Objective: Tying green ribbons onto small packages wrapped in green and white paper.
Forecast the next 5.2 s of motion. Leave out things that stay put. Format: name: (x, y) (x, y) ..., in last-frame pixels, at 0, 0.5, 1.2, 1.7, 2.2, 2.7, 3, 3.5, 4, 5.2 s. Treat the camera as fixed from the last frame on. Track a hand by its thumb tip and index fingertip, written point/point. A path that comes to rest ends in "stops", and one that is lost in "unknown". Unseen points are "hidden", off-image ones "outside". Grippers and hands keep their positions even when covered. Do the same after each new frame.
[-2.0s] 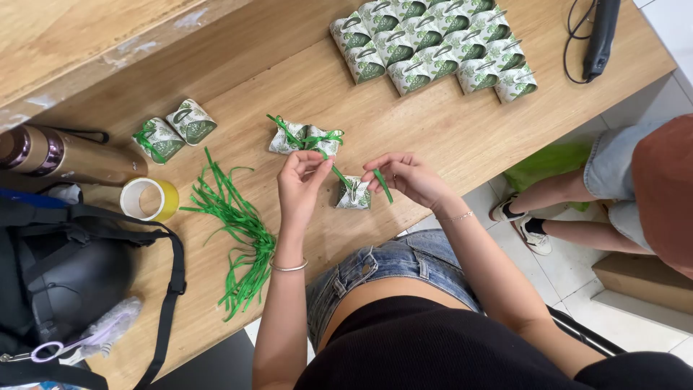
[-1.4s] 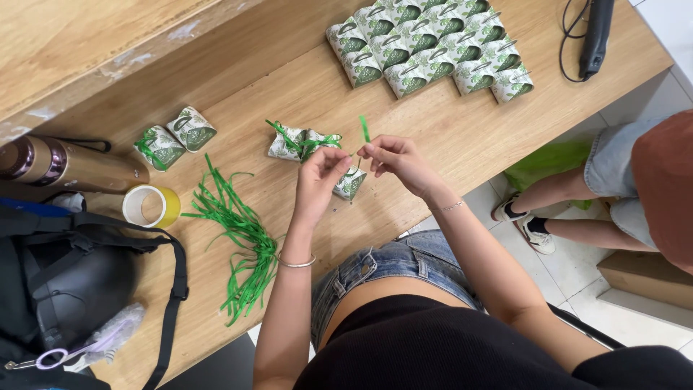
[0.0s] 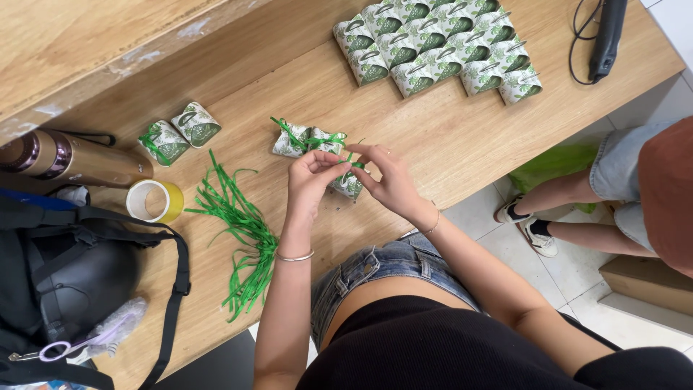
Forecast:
green and white paper package: (346, 184) (349, 186) (348, 179) (347, 178) (316, 195) (339, 176) (342, 183) (345, 184) (348, 185) (346, 191)
green ribbon: (354, 164) (350, 168) (346, 167) (346, 174) (322, 201) (328, 173) (340, 174) (342, 184) (349, 181) (343, 171)
left hand: (346, 166)/(337, 158) (349, 164)/(342, 161) (330, 161)/(321, 156) (261, 176)/(255, 178) (244, 191)/(238, 186) (307, 198)/(310, 180) (330, 185)/(331, 158) (333, 191)/(329, 187) (341, 184)/(335, 181) (340, 177)/(341, 171)
right hand: (352, 170)/(349, 150) (352, 173)/(352, 173) (362, 163)/(354, 161) (435, 160)/(427, 163) (452, 136)/(449, 136) (323, 209)/(322, 190) (342, 189)/(353, 176) (358, 186)/(358, 181) (360, 185)/(361, 181) (354, 164)/(350, 168)

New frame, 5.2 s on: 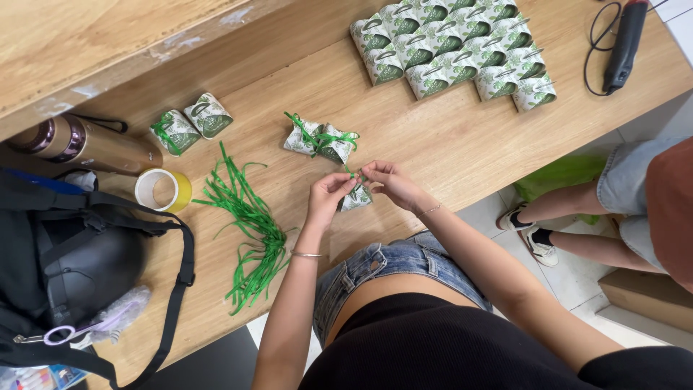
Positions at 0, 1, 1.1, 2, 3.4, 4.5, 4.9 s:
left hand: (352, 182)/(353, 176) (354, 187)/(350, 184) (351, 187)/(345, 183) (351, 193)/(351, 189) (361, 188)/(350, 182) (353, 206)/(340, 198) (350, 212)/(339, 206)
right hand: (366, 169)/(362, 174) (357, 191)/(350, 184) (356, 192)/(348, 183) (356, 179)/(353, 180) (357, 178)/(356, 182) (348, 163)/(352, 166) (350, 159)/(348, 158)

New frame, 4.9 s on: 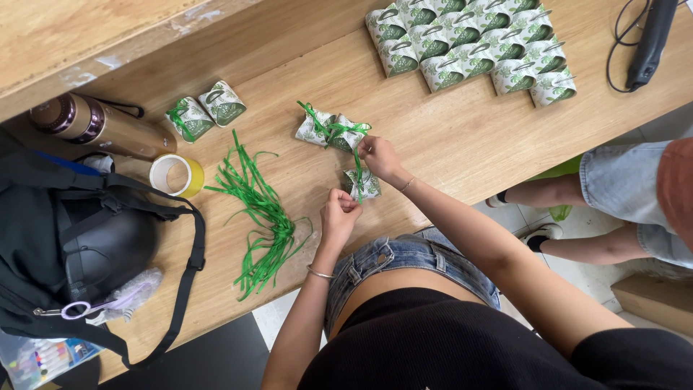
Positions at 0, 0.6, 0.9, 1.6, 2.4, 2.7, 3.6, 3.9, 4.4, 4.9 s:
green and white paper package: (363, 184) (362, 183) (363, 189) (361, 141) (353, 108) stops
green and white paper package: (398, 57) (398, 57) (398, 57) (398, 57) (409, 59) (399, 60) (337, 162) (352, 161) (352, 161) (359, 164)
green ribbon: (358, 175) (359, 182) (362, 191) (359, 133) (354, 99) stops
green ribbon: hidden hidden hidden hidden hidden hidden (260, 209) (301, 189) (381, 190) (376, 221)
left hand: (360, 206)/(349, 200) (344, 203)/(333, 195) (324, 219)/(322, 215) (344, 161)/(312, 155) (328, 169)/(332, 160) (312, 208)/(314, 200) (264, 204)/(260, 209) (328, 195)/(325, 196) (369, 227)/(364, 225) (352, 159)/(352, 155)
right hand: (361, 152)/(359, 151) (372, 156)/(360, 144) (370, 180)/(364, 178) (373, 133)/(374, 128) (403, 53)/(401, 36) (411, 54)/(410, 54) (342, 171)/(340, 155) (317, 179)/(309, 174) (398, 147)/(389, 143) (379, 168)/(375, 169)

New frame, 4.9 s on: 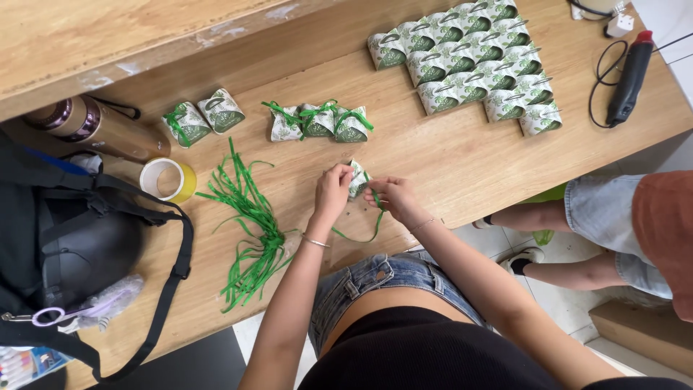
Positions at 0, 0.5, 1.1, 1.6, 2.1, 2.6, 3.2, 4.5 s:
green ribbon: (369, 235) (373, 231) (346, 180) (365, 173) (364, 143) (361, 156) (368, 157) (362, 155)
left hand: (349, 173)/(349, 170) (356, 190)/(353, 190) (312, 154)/(312, 156) (353, 162)/(340, 144) (358, 156)/(348, 140) (365, 150)/(353, 136) (368, 155)/(356, 134) (372, 162)/(360, 133)
right hand: (374, 183)/(370, 184) (364, 194)/(362, 193) (382, 188)/(375, 186) (379, 180)/(366, 165) (381, 154)/(372, 159) (369, 163)/(360, 162) (367, 162)/(362, 168) (373, 159)/(366, 162)

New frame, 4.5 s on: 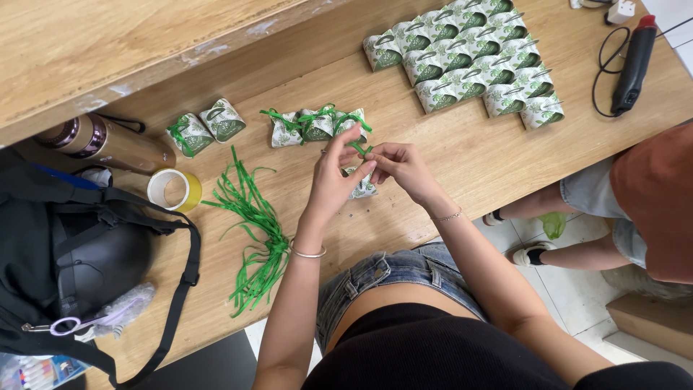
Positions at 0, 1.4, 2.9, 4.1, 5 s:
green and white paper package: (362, 184) (362, 181) (359, 183) (351, 177) (347, 182)
green ribbon: (362, 152) (361, 162) (352, 178) (344, 172) (347, 169)
left hand: (371, 158)/(359, 130) (366, 163)/(362, 158) (287, 186)/(288, 190) (339, 177)/(337, 174) (341, 170)/(345, 167)
right hand: (373, 156)/(366, 159) (370, 163)/(369, 159) (424, 165)/(432, 169) (362, 172)/(363, 170) (357, 165)/(354, 167)

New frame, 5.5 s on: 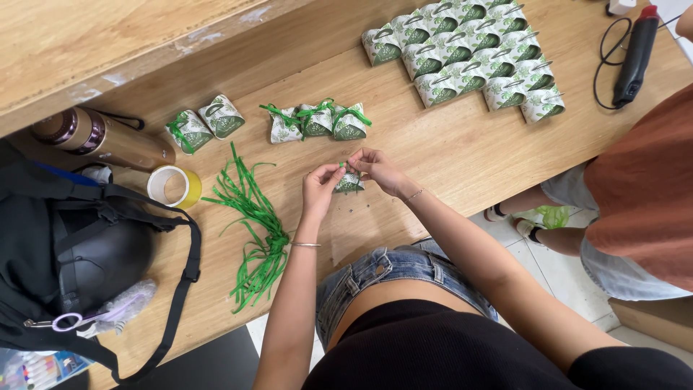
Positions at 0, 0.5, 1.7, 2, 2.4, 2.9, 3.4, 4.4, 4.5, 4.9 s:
left hand: (343, 171)/(343, 166) (347, 173)/(344, 169) (346, 173)/(338, 163) (345, 175)/(343, 162) (341, 171)/(339, 170) (343, 176)/(342, 173) (348, 178)/(346, 174) (351, 173)/(341, 166) (350, 175)/(338, 169) (355, 182)/(339, 177)
right hand: (352, 161)/(351, 164) (353, 165)/(349, 162) (347, 174)/(347, 167) (351, 170)/(349, 168) (351, 164)/(349, 162) (352, 165)/(351, 163) (353, 162)/(351, 161) (354, 168)/(352, 169) (353, 170)/(350, 169) (346, 158)/(344, 158)

